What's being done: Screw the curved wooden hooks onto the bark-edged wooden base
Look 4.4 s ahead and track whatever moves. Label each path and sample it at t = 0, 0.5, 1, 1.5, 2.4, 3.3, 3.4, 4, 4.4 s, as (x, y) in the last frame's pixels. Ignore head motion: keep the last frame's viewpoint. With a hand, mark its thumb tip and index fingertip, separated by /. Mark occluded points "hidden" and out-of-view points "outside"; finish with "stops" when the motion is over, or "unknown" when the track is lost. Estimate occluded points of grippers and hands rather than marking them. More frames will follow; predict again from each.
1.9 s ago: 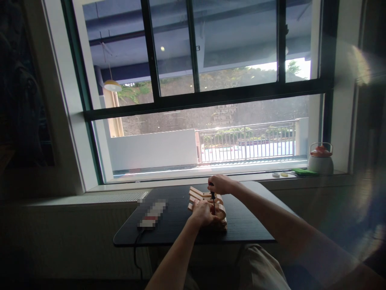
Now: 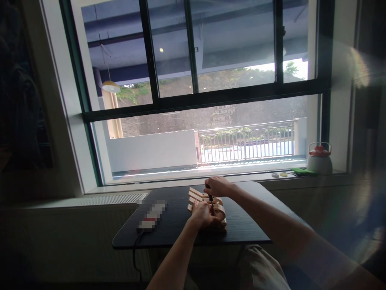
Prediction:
right hand: (204, 191)/(207, 189) (207, 190)/(210, 190) (207, 191)/(209, 189) (208, 194)/(210, 189) (210, 191)/(211, 190) (207, 194)/(210, 190) (206, 196)/(208, 189) (209, 196)/(208, 192) (210, 196)/(212, 193)

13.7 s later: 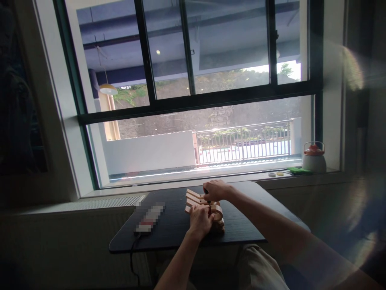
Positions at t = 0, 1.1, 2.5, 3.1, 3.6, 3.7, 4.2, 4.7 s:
wooden base with curved hooks: (207, 210) (207, 212) (215, 207) (207, 199) (207, 200) (207, 199) (205, 196) (205, 196)
black-handled screwdriver: (209, 201) (210, 204) (215, 200) (214, 196) (215, 218) stops
left hand: (213, 213)/(212, 213) (202, 218)/(205, 218) (202, 203)/(200, 208) (202, 199)/(197, 195) (199, 207)/(196, 199) (199, 212)/(195, 201) stops
right hand: (205, 198)/(206, 193) (205, 199)/(205, 197) (213, 192)/(214, 194) (211, 198)/(212, 199) (214, 217)/(211, 215) (214, 219)/(211, 215) (214, 218)/(213, 218) (214, 218)/(213, 220)

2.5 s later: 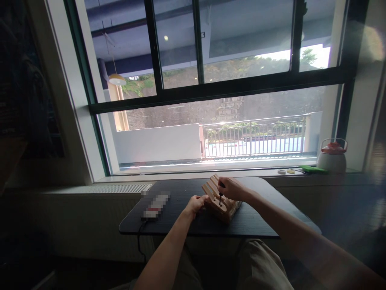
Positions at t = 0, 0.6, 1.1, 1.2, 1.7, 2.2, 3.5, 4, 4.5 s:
wooden base with curved hooks: (220, 201) (213, 193) (213, 193) (213, 192) (211, 189) stops
black-handled screwdriver: (221, 193) (220, 190) (220, 211) (219, 211) (217, 210) (217, 210) (219, 208) (210, 196) (218, 205)
left hand: (207, 196)/(205, 200) (207, 191)/(202, 187) (204, 200)/(201, 192) (204, 204)/(200, 193) (203, 202)/(198, 193) (203, 202)/(199, 193) (201, 203)/(196, 193) stops
right hand: (220, 186)/(220, 187) (217, 191)/(218, 193) (219, 210)/(216, 208) (219, 212)/(216, 208) (219, 211)/(217, 211) (218, 211)/(217, 213) (221, 211)/(216, 205) (212, 198)/(208, 198) (219, 206)/(217, 204)

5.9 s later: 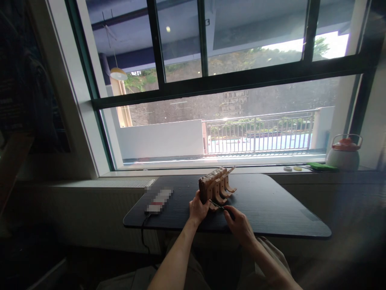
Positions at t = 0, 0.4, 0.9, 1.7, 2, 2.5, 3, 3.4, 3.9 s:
wooden base with curved hooks: (216, 186) (215, 187) (215, 186) (216, 186) (215, 187) (216, 187) (216, 187) (212, 185) (208, 184)
black-handled screwdriver: (224, 208) (224, 207) (223, 207) (224, 207) (225, 208) (225, 208) (224, 208) (221, 202) (219, 200)
right hand: (226, 210)/(223, 207) (226, 210)/(223, 206) (226, 210)/(223, 205) (227, 210)/(223, 206) (229, 211)/(225, 207) (229, 211)/(226, 206) (229, 212)/(225, 206) (225, 206)/(221, 201) (222, 203)/(219, 198)

